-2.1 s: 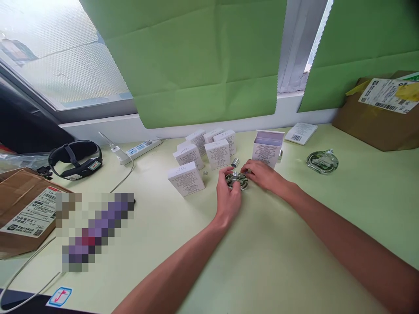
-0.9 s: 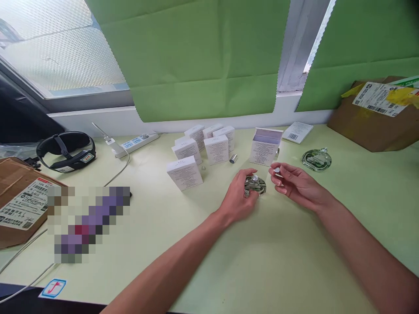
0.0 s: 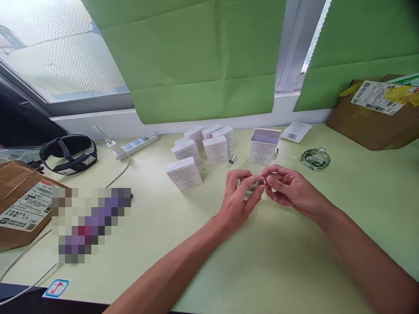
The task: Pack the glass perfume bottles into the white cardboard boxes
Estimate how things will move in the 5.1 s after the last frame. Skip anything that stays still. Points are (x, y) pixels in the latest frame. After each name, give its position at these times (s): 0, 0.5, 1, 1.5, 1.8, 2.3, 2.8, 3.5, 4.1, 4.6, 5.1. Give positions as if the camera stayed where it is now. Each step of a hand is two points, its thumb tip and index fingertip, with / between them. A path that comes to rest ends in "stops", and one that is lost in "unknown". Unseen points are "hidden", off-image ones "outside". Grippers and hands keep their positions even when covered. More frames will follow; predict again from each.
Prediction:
small spray nozzle: (264, 181) (249, 170) (259, 171) (269, 171) (269, 169) (259, 183) hidden hidden hidden hidden hidden
left hand: (260, 187)/(263, 178) (245, 176)/(247, 169) (254, 185)/(256, 176) (254, 186)/(256, 167) (256, 196)/(264, 170) (260, 191)/(258, 172) (257, 183)/(252, 171) (252, 179)/(255, 169) (248, 176)/(253, 166) (249, 175)/(251, 170) (252, 176)/(251, 170)
right hand: (267, 178)/(263, 180) (258, 190)/(257, 178) (264, 187)/(252, 179) (268, 175)/(270, 170) (269, 175)/(266, 167) (261, 183)/(261, 177) (257, 186)/(253, 182) (253, 193)/(253, 186) (255, 186)/(258, 182) (252, 187)/(257, 183) (251, 188)/(256, 183)

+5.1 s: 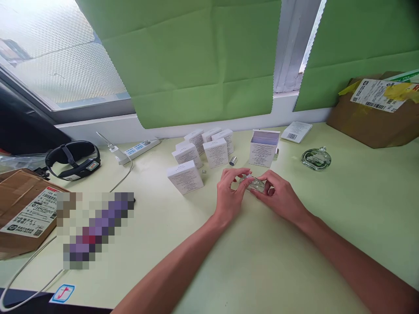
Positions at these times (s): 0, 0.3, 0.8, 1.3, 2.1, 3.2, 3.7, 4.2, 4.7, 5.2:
round glass perfume bottle: (256, 184) (252, 185) (249, 186) (249, 188) (249, 188) (250, 184) (249, 184) (250, 184) (249, 186) (273, 170)
silver perfume cap: (233, 161) (233, 161) (233, 161) (233, 161) (233, 161) hidden (242, 160) (250, 170) (251, 175) (282, 153)
left hand: (253, 178)/(251, 172) (253, 179)/(249, 168) (245, 177)/(248, 166) (248, 179)/(250, 169) (235, 179)/(253, 178) (237, 166)/(238, 167) (247, 158)/(250, 156) (253, 174)/(255, 171) (256, 182)/(255, 172) (257, 152)/(260, 141)
right hand: (252, 190)/(257, 185) (254, 193)/(252, 172) (255, 193)/(246, 175) (256, 192)/(246, 175) (255, 192)/(246, 178) (256, 188)/(254, 165) (256, 188)/(259, 162) (256, 188)/(256, 164) (257, 189)/(250, 171) (282, 173)/(282, 146)

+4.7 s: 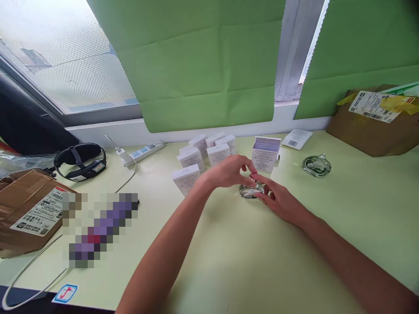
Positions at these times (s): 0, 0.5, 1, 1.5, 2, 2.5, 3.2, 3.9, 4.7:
round glass perfume bottle: (251, 190) (275, 175) (272, 135) (254, 152) (248, 156) (250, 159) (250, 159) (252, 162) (255, 165)
silver perfume cap: (253, 180) (284, 159) (290, 111) (253, 133) (246, 138) (248, 141) (248, 143) (254, 148) (257, 155)
white perfume box with printed text: (265, 155) (266, 153) (260, 171) (254, 179) (253, 180) (253, 182) (253, 179) stops
left hand: (259, 186)/(257, 176) (260, 158)/(262, 147) (256, 168)/(257, 161) (250, 177)/(243, 159) (249, 179)/(237, 159) (248, 176)/(238, 158) (246, 168)/(239, 157) (249, 171)/(245, 159) (250, 174)/(249, 160)
right hand: (259, 194)/(252, 176) (284, 178)/(284, 153) (280, 145)/(282, 100) (260, 152)/(248, 125) (254, 156)/(241, 131) (256, 158)/(243, 134) (256, 157)/(242, 139) (254, 157)/(250, 146) (256, 157)/(250, 156)

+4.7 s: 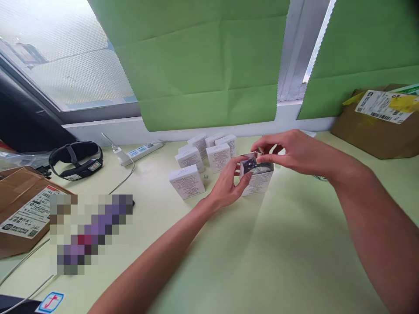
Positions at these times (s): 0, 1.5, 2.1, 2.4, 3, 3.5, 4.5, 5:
silver perfume cap: (259, 156) (254, 164) (254, 166) hidden hidden hidden hidden hidden
left hand: (251, 176)/(251, 161) (250, 174)/(251, 159) (251, 174)/(251, 157) (250, 173)/(249, 159) (249, 173)/(247, 161) (245, 169)/(247, 160) (246, 167)/(240, 156) (246, 168)/(255, 165)
right hand: (259, 158)/(251, 157) (249, 154)/(253, 164) (249, 159)/(252, 164) (249, 164)/(257, 159) (256, 171)/(256, 157) (269, 167)/(255, 165) (263, 172)/(248, 162) (260, 169)/(248, 165)

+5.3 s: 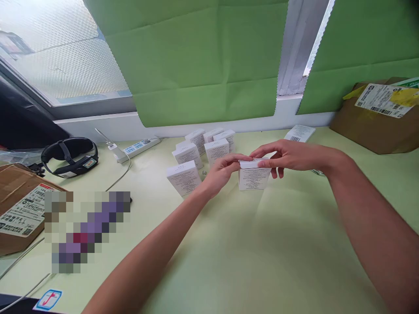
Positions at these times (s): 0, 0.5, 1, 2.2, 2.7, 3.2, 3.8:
left hand: (244, 164)/(253, 162) (250, 166)/(257, 164) (250, 164)/(258, 164) (253, 164)/(254, 161) (251, 162)/(253, 159) (248, 162)/(256, 156) (236, 163)/(244, 159)

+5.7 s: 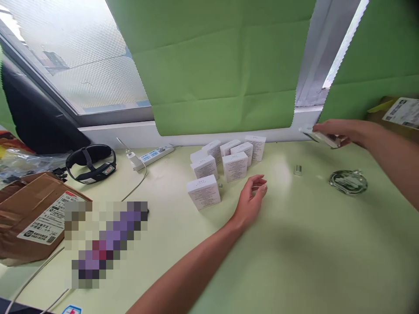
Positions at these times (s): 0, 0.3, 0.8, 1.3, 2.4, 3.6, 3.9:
flattened white box with flower picture: (306, 166) (296, 184) (278, 194) (276, 196) (275, 197) (276, 202) (276, 202)
left hand: (266, 186)/(265, 178) (270, 187)/(257, 172) (258, 188)/(254, 184) (259, 189)/(255, 185) stops

